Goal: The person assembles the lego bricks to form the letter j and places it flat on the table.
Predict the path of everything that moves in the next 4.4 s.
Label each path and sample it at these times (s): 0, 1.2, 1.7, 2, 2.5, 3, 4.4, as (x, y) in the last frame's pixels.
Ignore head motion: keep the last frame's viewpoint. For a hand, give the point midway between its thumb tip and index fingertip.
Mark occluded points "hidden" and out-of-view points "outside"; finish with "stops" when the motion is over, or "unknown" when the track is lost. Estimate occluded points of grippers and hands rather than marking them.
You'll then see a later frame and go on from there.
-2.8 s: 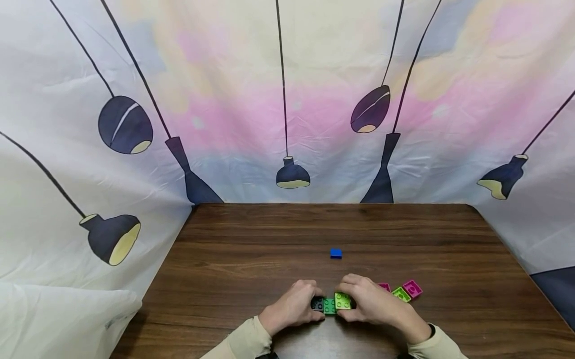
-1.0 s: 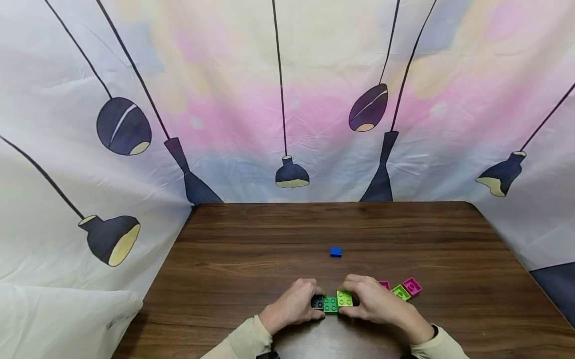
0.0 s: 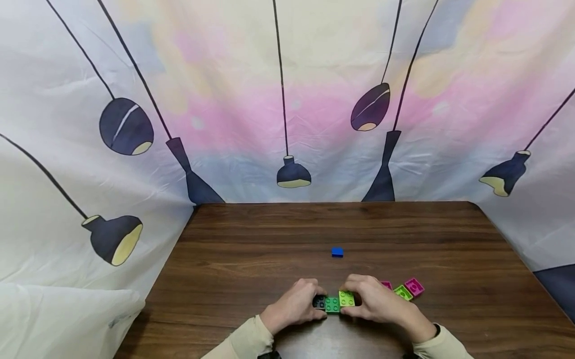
right hand: (333, 304) (332, 305) (333, 304) (333, 303) (339, 299) (356, 287) (382, 284)

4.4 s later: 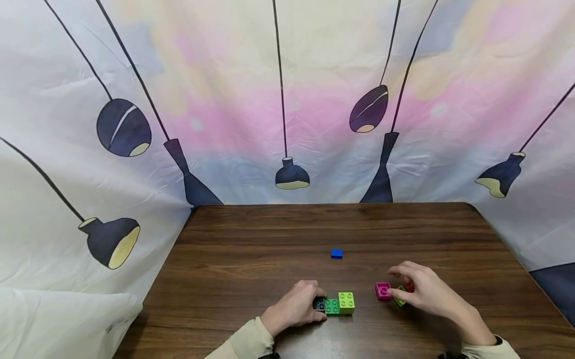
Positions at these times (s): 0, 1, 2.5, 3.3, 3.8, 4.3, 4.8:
lime green lego brick: (401, 296) (401, 296) (401, 294) (402, 291) (387, 284) (371, 285) (360, 287)
right hand: (382, 285) (391, 290) (391, 300) (391, 294) (374, 286) (362, 289) (349, 291)

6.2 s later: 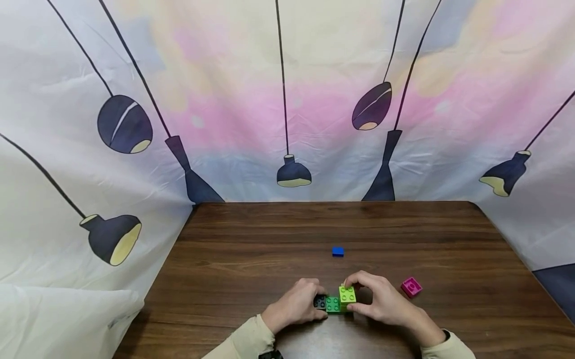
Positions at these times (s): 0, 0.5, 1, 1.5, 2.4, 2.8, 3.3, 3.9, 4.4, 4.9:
right hand: (339, 299) (340, 302) (341, 301) (341, 303) (340, 305) (341, 305) (340, 307) (338, 305) (336, 295) (353, 290)

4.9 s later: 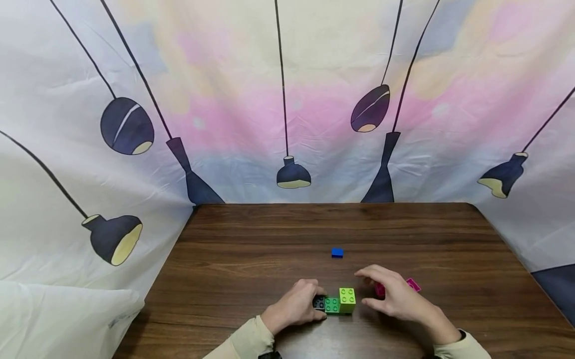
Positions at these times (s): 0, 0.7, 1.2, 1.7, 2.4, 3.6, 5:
right hand: (352, 290) (376, 274) (384, 277) (389, 281) (394, 293) (396, 294) (392, 287)

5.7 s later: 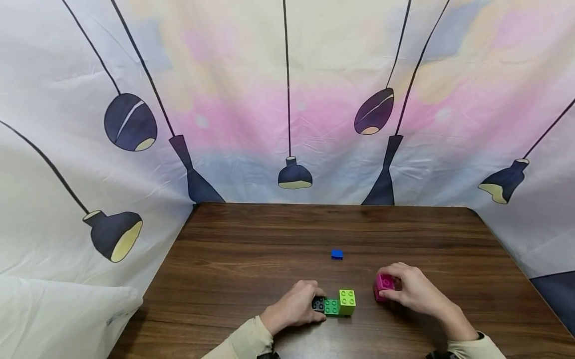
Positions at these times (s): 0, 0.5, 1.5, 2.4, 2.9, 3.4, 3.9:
pink lego brick: (385, 282) (376, 281) (363, 280) (350, 289) (350, 293) stops
right hand: (372, 285) (364, 285) (352, 281) (341, 296) stops

